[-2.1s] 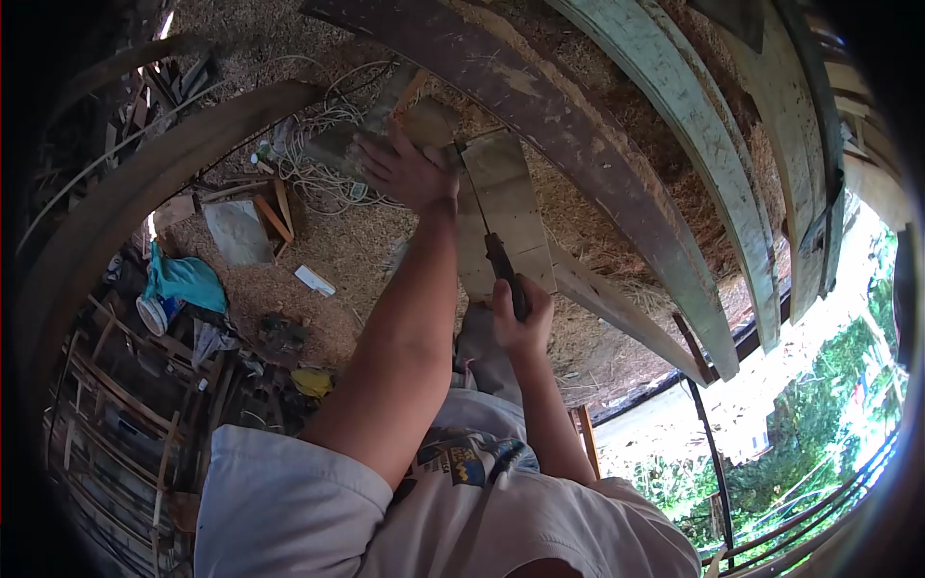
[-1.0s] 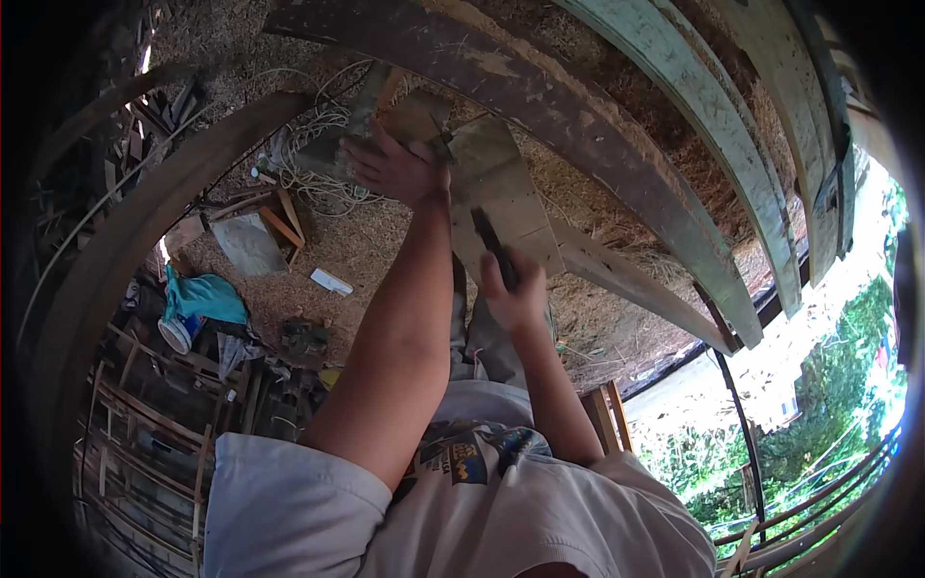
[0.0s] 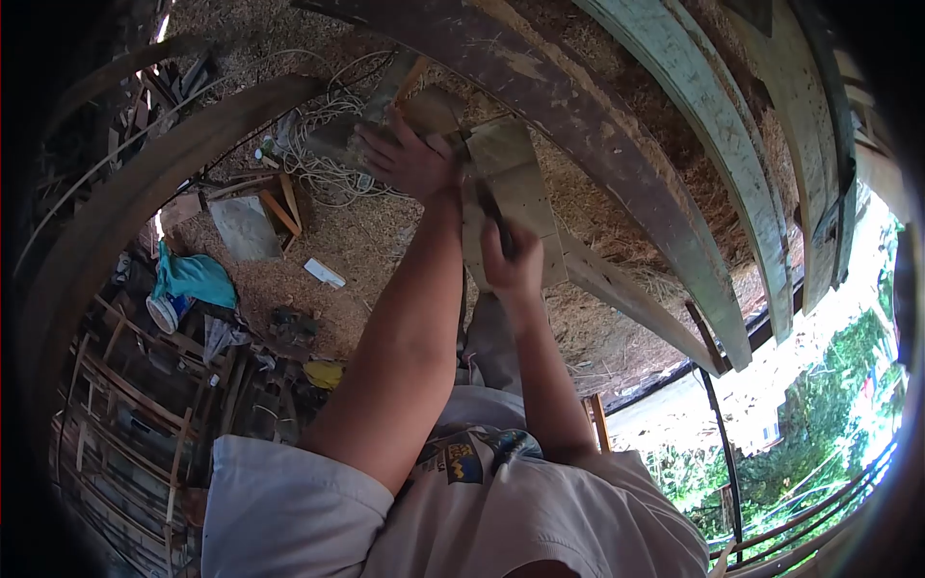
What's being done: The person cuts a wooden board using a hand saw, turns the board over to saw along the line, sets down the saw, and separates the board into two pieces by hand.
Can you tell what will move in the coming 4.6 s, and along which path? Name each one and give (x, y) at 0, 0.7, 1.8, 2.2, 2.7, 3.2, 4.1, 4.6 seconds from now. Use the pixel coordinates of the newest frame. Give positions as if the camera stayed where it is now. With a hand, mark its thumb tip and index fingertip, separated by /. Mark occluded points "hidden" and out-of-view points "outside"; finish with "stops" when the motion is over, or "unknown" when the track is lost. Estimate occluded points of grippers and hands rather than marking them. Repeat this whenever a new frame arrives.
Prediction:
hand saw with dark handle: (481, 188) (493, 223) (486, 200) (484, 189) (495, 221) (491, 211) (479, 181) (490, 212)
right hand: (487, 223)/(491, 241) (502, 263)/(509, 283) (492, 246)/(500, 264) (491, 232)/(498, 251) (500, 262)/(508, 281) (494, 244)/(503, 263) (485, 212)/(496, 231) (495, 250)/(506, 273)

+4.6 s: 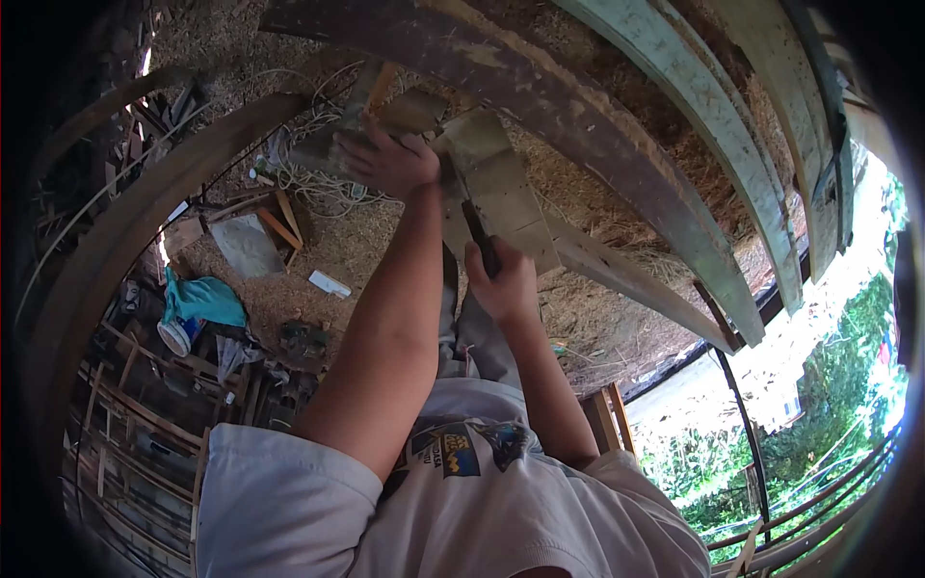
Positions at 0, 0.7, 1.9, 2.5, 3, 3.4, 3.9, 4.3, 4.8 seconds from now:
hand saw with dark handle: (467, 202) (473, 204) (478, 225) (484, 225) (487, 233) (470, 204) (464, 201) (470, 202) (485, 238)
flat wooden board: (490, 192) (493, 194) (491, 199) (487, 200) (490, 205) (488, 205) stops
right hand: (475, 239)/(490, 261) (482, 243)/(495, 260) (479, 264)/(495, 272) (491, 265)/(503, 272) (498, 267)/(515, 286) (478, 225)/(492, 245) (474, 230)/(487, 246) (480, 226)/(491, 247) (500, 266)/(504, 286)

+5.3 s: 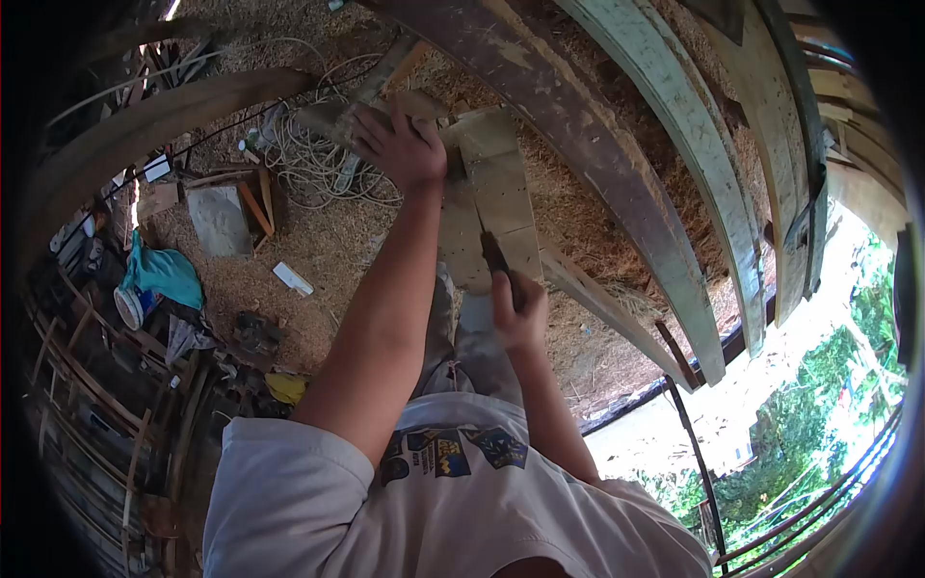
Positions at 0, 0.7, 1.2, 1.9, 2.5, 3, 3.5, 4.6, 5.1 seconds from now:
hand saw with dark handle: (486, 233) (490, 233) (481, 216) (490, 239) (474, 193) (478, 201) (488, 244) (478, 209) (486, 231)
left hand: (421, 110)/(395, 86) (418, 113)/(391, 89) (420, 110)/(394, 86) (416, 115)/(389, 91) (418, 114)/(391, 90) (419, 114)/(390, 89) (416, 113)/(383, 89) stops
right hand: (498, 269)/(497, 287) (495, 266)/(499, 283) (490, 242)/(493, 262) (499, 276)/(500, 292) (480, 223)/(483, 243) (483, 229)/(483, 248) (496, 282)/(496, 294) (487, 243)/(490, 263) (489, 265)/(493, 283)

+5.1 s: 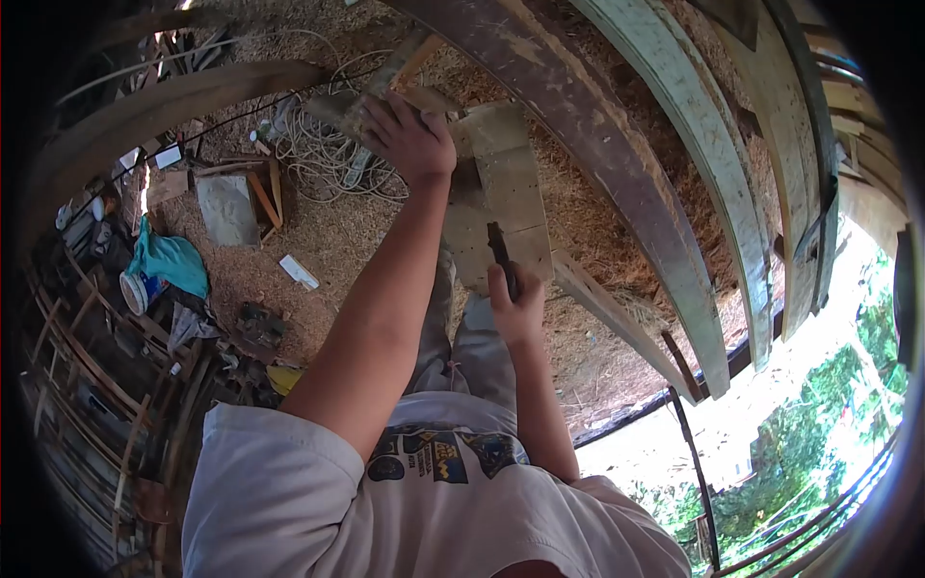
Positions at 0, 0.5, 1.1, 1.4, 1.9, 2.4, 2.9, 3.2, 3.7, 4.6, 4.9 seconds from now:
hand saw with dark handle: (493, 227) (495, 242) (487, 200) (494, 234) (490, 207) (488, 210) (496, 244) (487, 211) (490, 227) (496, 252) (491, 214)
right hand: (494, 262)/(498, 281) (498, 276)/(502, 296) (487, 230)/(494, 250) (495, 263)/(497, 278) (489, 246)/(494, 263) (486, 240)/(493, 262) (497, 277)/(499, 294) (487, 246)/(489, 259) (489, 262)/(494, 281) (495, 284)/(497, 300) (487, 245)/(493, 260)

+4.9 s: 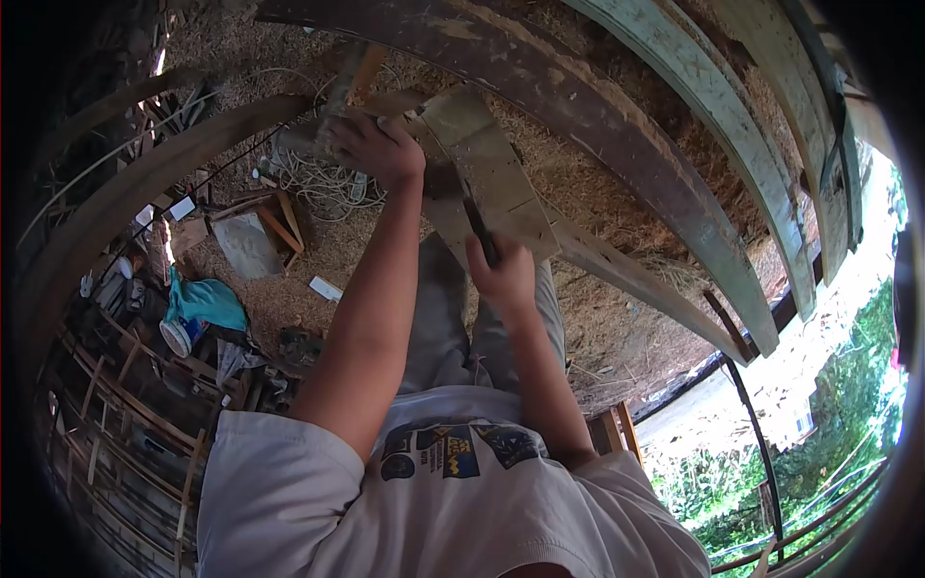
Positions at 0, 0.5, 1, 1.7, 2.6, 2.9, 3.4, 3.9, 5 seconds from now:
hand saw with dark handle: (468, 202) (485, 240) (484, 244) (480, 227) (485, 242) (474, 207) (480, 224) (491, 262) (477, 213)
right hand: (470, 235)/(482, 249) (488, 279)/(499, 294) (492, 281)/(503, 296) (483, 262)/(494, 280) (490, 278)/(501, 293) (477, 227)/(488, 243) (484, 262)/(494, 274) (492, 297)/(502, 309) (478, 240)/(490, 255)

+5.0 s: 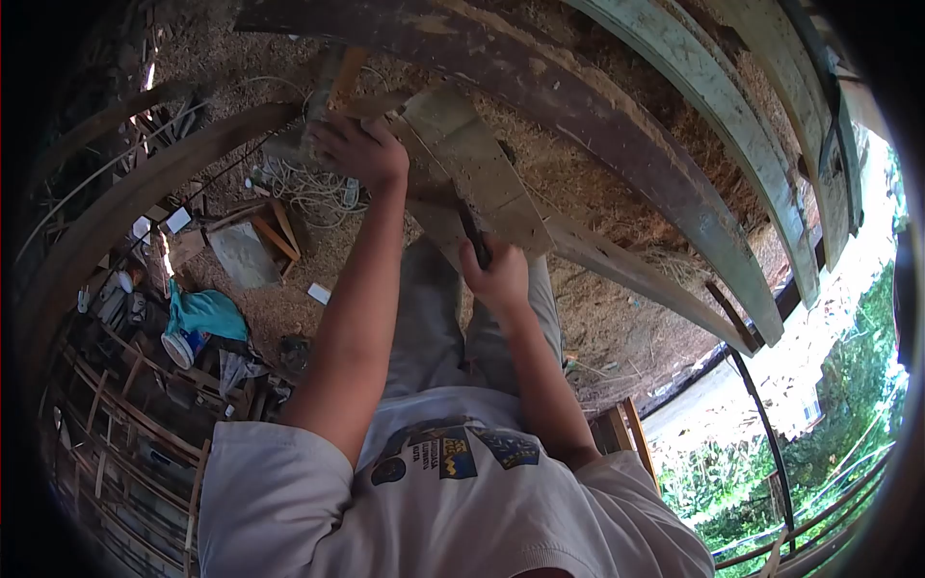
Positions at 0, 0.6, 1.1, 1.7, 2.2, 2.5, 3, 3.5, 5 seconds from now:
hand saw with dark handle: (464, 211) (479, 253) (474, 238) (477, 238) (476, 246) (478, 253) (517, 223) (516, 232) (503, 212)
flat wooden board: (465, 178) (469, 184) (466, 180) (468, 183) (467, 182) (456, 183) (486, 166) (486, 192) (465, 209)
left hand: (368, 112)/(325, 107) (367, 112)/(326, 108) (367, 110)/(325, 106) (366, 111)/(326, 109) (387, 144)/(340, 134) (402, 174)/(366, 191) (427, 165)/(392, 184) (418, 183)/(392, 193) (439, 276)/(412, 260)
right hand: (466, 240)/(480, 254) (481, 296)/(493, 312) (480, 268)/(495, 285) (483, 265)/(497, 284) (477, 281)/(495, 294) (485, 288)/(504, 297) (526, 253)/(544, 264) (531, 264)/(548, 273) (548, 272)/(552, 262)

